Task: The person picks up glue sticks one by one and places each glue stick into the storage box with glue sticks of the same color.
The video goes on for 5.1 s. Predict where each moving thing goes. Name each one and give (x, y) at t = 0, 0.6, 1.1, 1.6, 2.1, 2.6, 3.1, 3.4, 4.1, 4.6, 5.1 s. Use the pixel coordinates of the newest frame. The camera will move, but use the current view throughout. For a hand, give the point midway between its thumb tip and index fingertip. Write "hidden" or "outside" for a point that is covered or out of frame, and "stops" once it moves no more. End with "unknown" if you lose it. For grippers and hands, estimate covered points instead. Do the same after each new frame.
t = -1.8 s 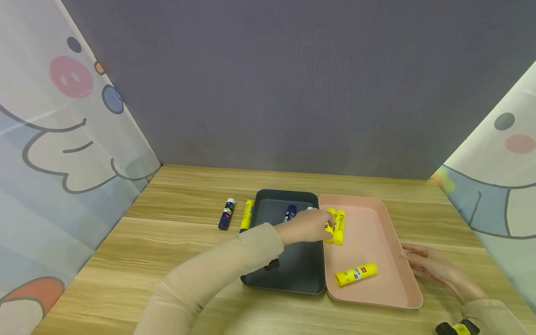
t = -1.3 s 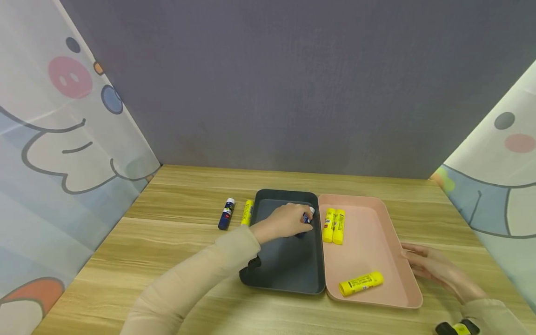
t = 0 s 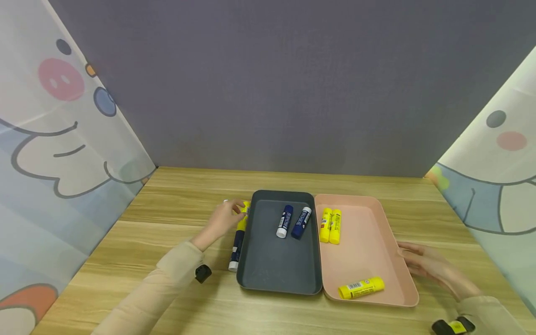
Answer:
blue glue stick: (224, 214) (225, 213) (224, 214) (224, 214) (224, 214) (224, 213) (225, 210) (228, 208) (239, 204) (251, 203) (264, 204)
left hand: (242, 213) (224, 212) (220, 214) (219, 216) (219, 216) (218, 216) (220, 212) (224, 209) (236, 205) (249, 205) (262, 206)

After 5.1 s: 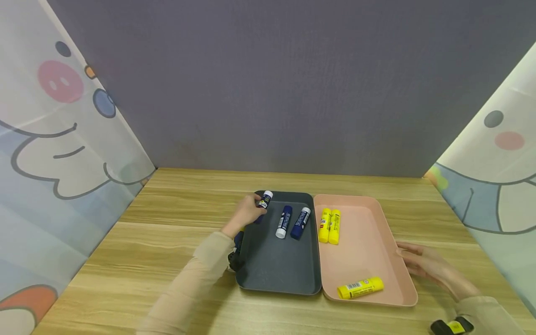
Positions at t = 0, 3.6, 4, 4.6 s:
blue glue stick: (263, 205) (257, 214) stops
left hand: (261, 207) (259, 210) (251, 209) (240, 211)

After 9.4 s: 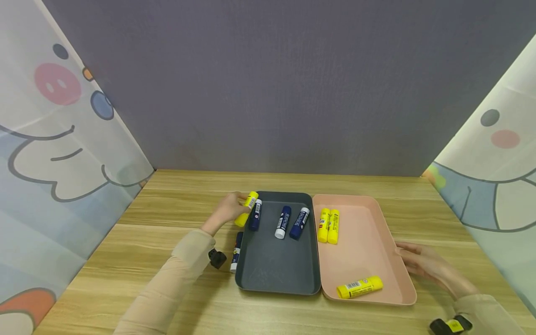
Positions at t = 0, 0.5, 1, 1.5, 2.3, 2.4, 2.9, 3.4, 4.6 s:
yellow glue stick: (247, 209) (256, 208) (271, 210) (289, 213) (316, 223) (317, 225) (331, 233) (338, 241) hidden
left hand: (246, 207) (256, 206) (273, 207) (291, 211) (322, 221) (324, 223) (338, 233) (345, 246) unknown

